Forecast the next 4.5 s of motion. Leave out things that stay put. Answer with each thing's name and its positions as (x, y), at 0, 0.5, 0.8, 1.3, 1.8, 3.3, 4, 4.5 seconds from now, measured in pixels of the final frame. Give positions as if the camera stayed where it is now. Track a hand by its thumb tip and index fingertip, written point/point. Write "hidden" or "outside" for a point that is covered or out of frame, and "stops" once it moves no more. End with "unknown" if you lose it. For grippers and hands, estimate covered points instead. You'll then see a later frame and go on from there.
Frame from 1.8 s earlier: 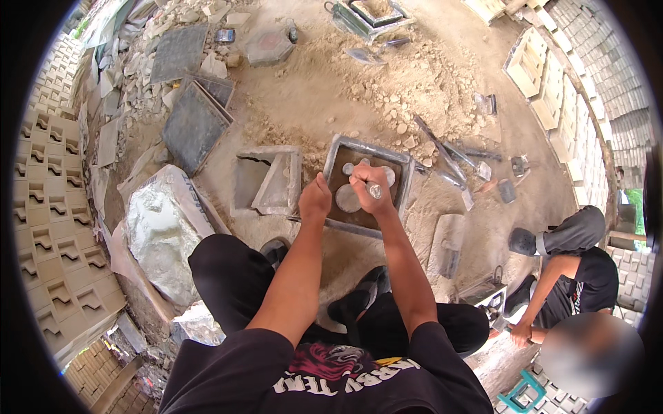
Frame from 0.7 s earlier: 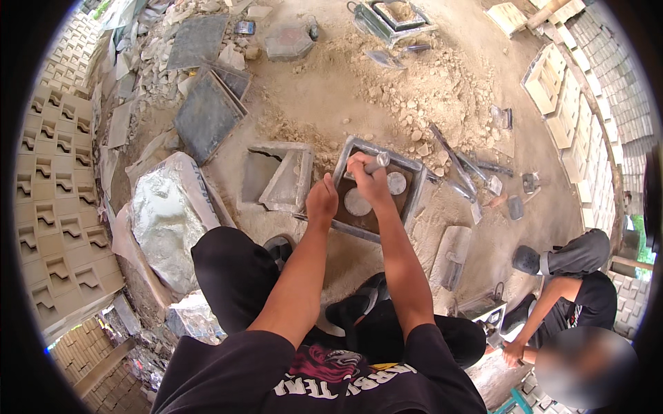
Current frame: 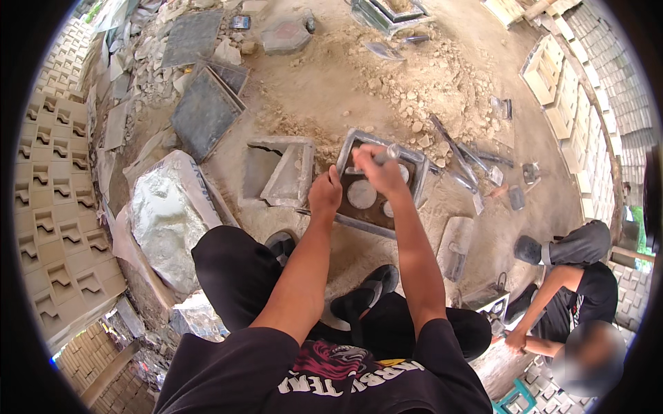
metal hand tamper with flat head: (377, 158) (399, 176) (414, 175) (396, 150) (389, 128) (415, 151) (385, 141) (397, 135)
left hand: (333, 166)/(334, 177) (334, 167)/(335, 179) (334, 166)/(333, 179) (337, 167)/(336, 179) (334, 167)/(333, 178) (335, 166)/(335, 178) (330, 164)/(325, 174) (382, 77)/(369, 85)
right hand: (357, 152)/(365, 168) (389, 158)/(393, 179) (416, 149)/(408, 168) (389, 127)/(387, 151) (373, 108)/(386, 130) (400, 135)/(402, 149) (373, 125)/(379, 142) (381, 123)/(383, 137)

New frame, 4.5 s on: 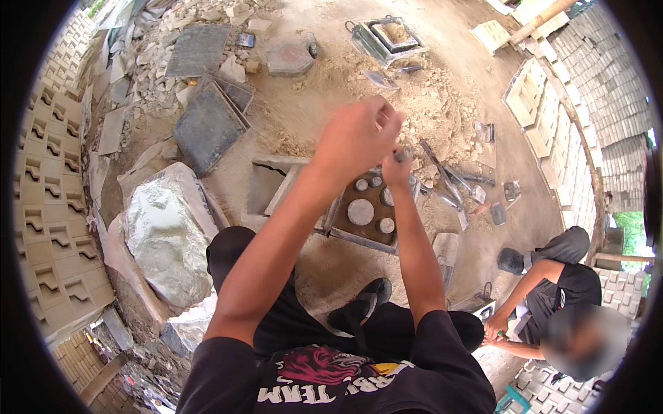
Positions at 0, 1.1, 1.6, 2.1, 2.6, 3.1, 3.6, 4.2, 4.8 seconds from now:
metal hand tamper with flat head: (397, 160) (399, 148) (400, 156) (407, 157) (415, 166) (426, 165) (429, 177) (437, 176) (436, 178)
left hand: (401, 115)/(386, 119) (384, 132)/(362, 118) (394, 141)/(374, 124) (381, 134)/(360, 118) (381, 132)/(360, 122) (370, 139)/(351, 125) (379, 143)/(360, 129) (384, 147)/(364, 132) (389, 150)/(370, 135)
right hand: (383, 149)/(384, 161) (390, 131)/(385, 141) (387, 146)/(385, 157) (402, 143)/(400, 154) (406, 156)/(403, 164) (425, 150)/(420, 160) (418, 168)/(415, 177) (432, 160)/(427, 169) (435, 162)/(427, 172)

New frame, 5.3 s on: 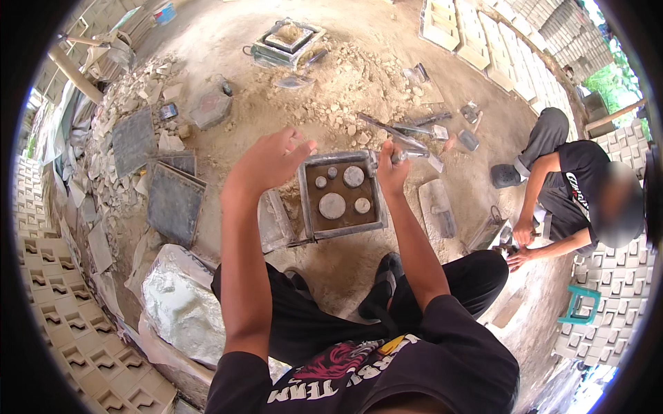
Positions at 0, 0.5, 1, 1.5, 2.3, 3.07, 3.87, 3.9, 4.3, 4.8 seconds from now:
metal hand tamper with flat head: (391, 159) (394, 154) (398, 165) (391, 152) (404, 160) (402, 186) (395, 165) (392, 163) (386, 168) (387, 182)
left hand: (313, 144)/(294, 140) (321, 147)/(301, 141) (335, 144)/(314, 136) (333, 152)/(312, 144) stops
right hand: (388, 139)/(385, 155) (398, 130)/(394, 151) (400, 148)/(392, 158) (384, 134)/(383, 152) (403, 134)/(397, 154) (400, 158)/(397, 177) (400, 140)/(393, 159) (400, 136)/(393, 156) (399, 133)/(391, 156) (397, 154)/(388, 176)

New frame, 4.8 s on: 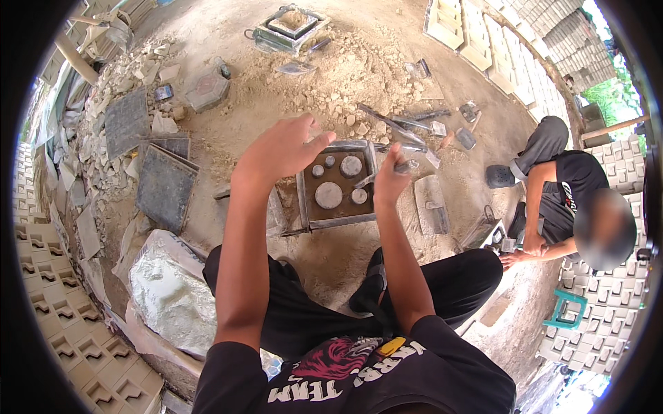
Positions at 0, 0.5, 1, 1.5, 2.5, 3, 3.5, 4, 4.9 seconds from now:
metal hand tamper with flat head: (384, 174) (381, 173) (367, 179) (368, 168) (356, 141) (350, 160) (332, 139) (368, 172) (377, 195)
right hand: (397, 146)/(386, 168) (405, 146)/(393, 164) (379, 151)/(375, 166) (368, 138)/(374, 159) (367, 109)/(358, 135) (331, 147)/(330, 157) (309, 140)/(309, 139) (364, 149)/(359, 168) (377, 180)/(376, 200)

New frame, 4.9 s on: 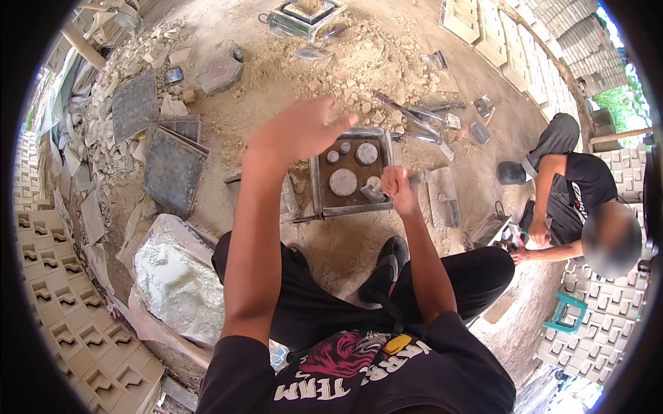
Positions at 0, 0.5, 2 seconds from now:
metal hand tamper with flat head: (397, 183) (399, 191) (343, 152)
left hand: (353, 118)/(325, 109) (366, 123)/(337, 123) (347, 113)/(320, 110)
right hand: (398, 168)/(395, 188) (382, 180)/(392, 198) (341, 120)/(339, 144)

